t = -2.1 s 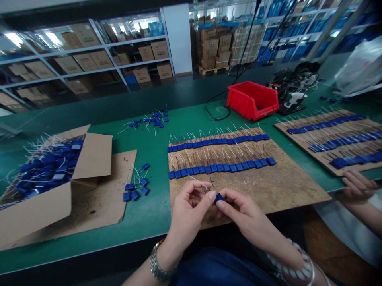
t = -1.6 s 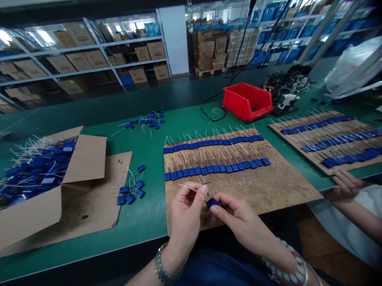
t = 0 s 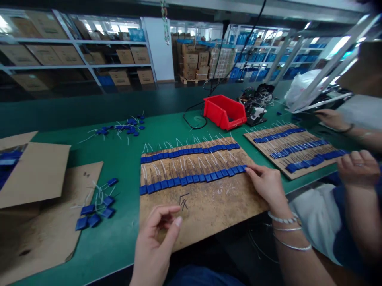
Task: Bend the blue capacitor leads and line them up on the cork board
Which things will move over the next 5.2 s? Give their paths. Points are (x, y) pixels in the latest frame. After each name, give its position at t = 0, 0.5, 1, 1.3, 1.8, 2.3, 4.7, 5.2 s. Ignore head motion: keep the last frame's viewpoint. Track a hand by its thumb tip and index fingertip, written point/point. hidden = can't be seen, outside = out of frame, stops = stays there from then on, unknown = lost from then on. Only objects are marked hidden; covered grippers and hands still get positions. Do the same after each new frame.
blue capacitor with two leads: (108, 213) (134, 222) (167, 234) (187, 242) (178, 245) (159, 237) hidden hidden
left hand: (180, 218)/(177, 211) (123, 218)/(119, 212) (168, 242)/(163, 226) (188, 279)/(164, 224) (171, 224)/(175, 228) (155, 227)/(158, 238) unknown

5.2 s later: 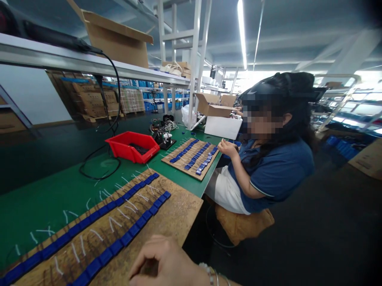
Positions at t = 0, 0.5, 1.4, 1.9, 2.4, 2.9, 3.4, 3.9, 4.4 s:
right hand: outside/(130, 285) outside outside outside outside outside outside outside outside

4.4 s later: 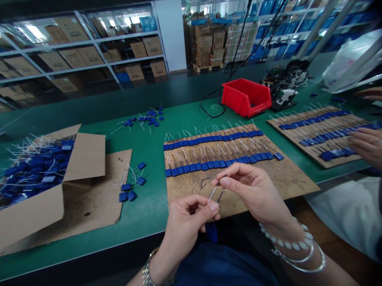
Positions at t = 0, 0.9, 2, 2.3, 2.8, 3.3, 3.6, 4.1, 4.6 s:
blue capacitor with two leads: (212, 232) (212, 232) (215, 196) (216, 191) (213, 198) (218, 197) (220, 191) (304, 181) (295, 182)
thin black insulating sleeve: (220, 196) (221, 197) (211, 178) (208, 177) (202, 175) (209, 175) (214, 175) hidden hidden
left hand: (220, 201)/(217, 212) (221, 203)/(218, 212) (203, 172)/(198, 175) (209, 182)/(204, 186) (206, 179)/(201, 175) (213, 185)/(209, 185) (214, 184)/(209, 180) (204, 194)/(193, 186) (200, 193)/(191, 187)
right hand: (219, 181)/(219, 179) (218, 184)/(218, 183) (212, 202)/(209, 206) (215, 196)/(210, 201) (211, 201)/(210, 210) (214, 199)/(210, 205) (221, 194)/(208, 189) (302, 180)/(305, 182) (295, 184)/(301, 184)

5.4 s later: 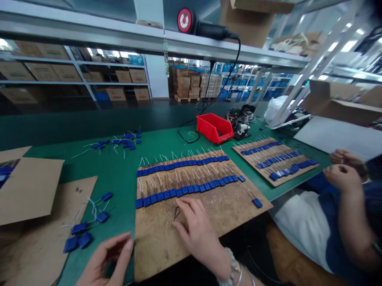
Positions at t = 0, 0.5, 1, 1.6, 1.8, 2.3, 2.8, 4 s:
blue capacitor with two leads: (70, 245) (70, 245) (61, 255) (19, 264) (90, 242) (161, 246) stops
right hand: (177, 222)/(175, 202) (176, 222)/(177, 208) (177, 226)/(177, 211) (179, 225)/(178, 212) (169, 231)/(166, 222) (155, 253)/(159, 262) (154, 256)/(160, 264) (156, 251)/(162, 264)

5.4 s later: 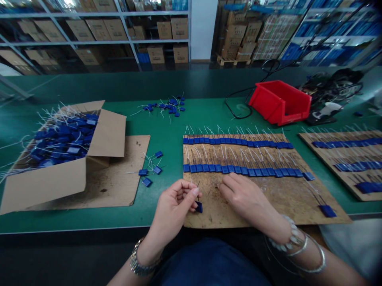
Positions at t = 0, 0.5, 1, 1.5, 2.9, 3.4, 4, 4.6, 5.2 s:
blue capacitor with two leads: (199, 207) (199, 212) (215, 221) (217, 224) (221, 239) (221, 240) (215, 223) (221, 204) (223, 200)
thin black insulating sleeve: hidden (217, 182) (238, 176) (226, 189) (234, 202) (234, 203) (229, 194) (219, 181) (222, 181)
left hand: (199, 188)/(196, 193) (203, 190)/(199, 196) (220, 195)/(214, 200) (225, 200)/(217, 205) (232, 209)/(226, 214) (233, 210)/(227, 214) (226, 201)/(221, 205) (217, 176)/(211, 177) (218, 185)/(213, 194)
right hand: (224, 189)/(223, 193) (225, 180)/(223, 183) (235, 179)/(236, 180) (230, 184)/(233, 184) (227, 180)/(228, 182) (226, 182)/(227, 186) (225, 205)/(214, 177) (215, 209)/(211, 208) (220, 206)/(215, 206)

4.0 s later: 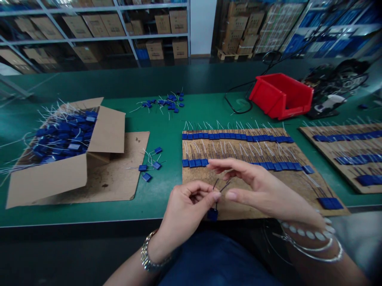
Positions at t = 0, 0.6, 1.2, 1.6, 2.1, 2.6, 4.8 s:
blue capacitor with two leads: (213, 214) (218, 196) (221, 193) (218, 200) (209, 179) hidden hidden
thin black insulating sleeve: (226, 186) (215, 174) (219, 174) (212, 169) (169, 170) (144, 190) hidden
left hand: (223, 193)/(218, 198) (214, 169)/(208, 170) (215, 178)/(211, 187) (216, 176)/(211, 181) (170, 171)/(170, 177) (144, 192)/(148, 198) (111, 160)/(106, 158)
right hand: (221, 196)/(211, 170) (212, 201)/(209, 200) (217, 198)/(213, 199) (215, 203)/(207, 198) (203, 182)/(206, 180) (67, 124)/(81, 114) unknown

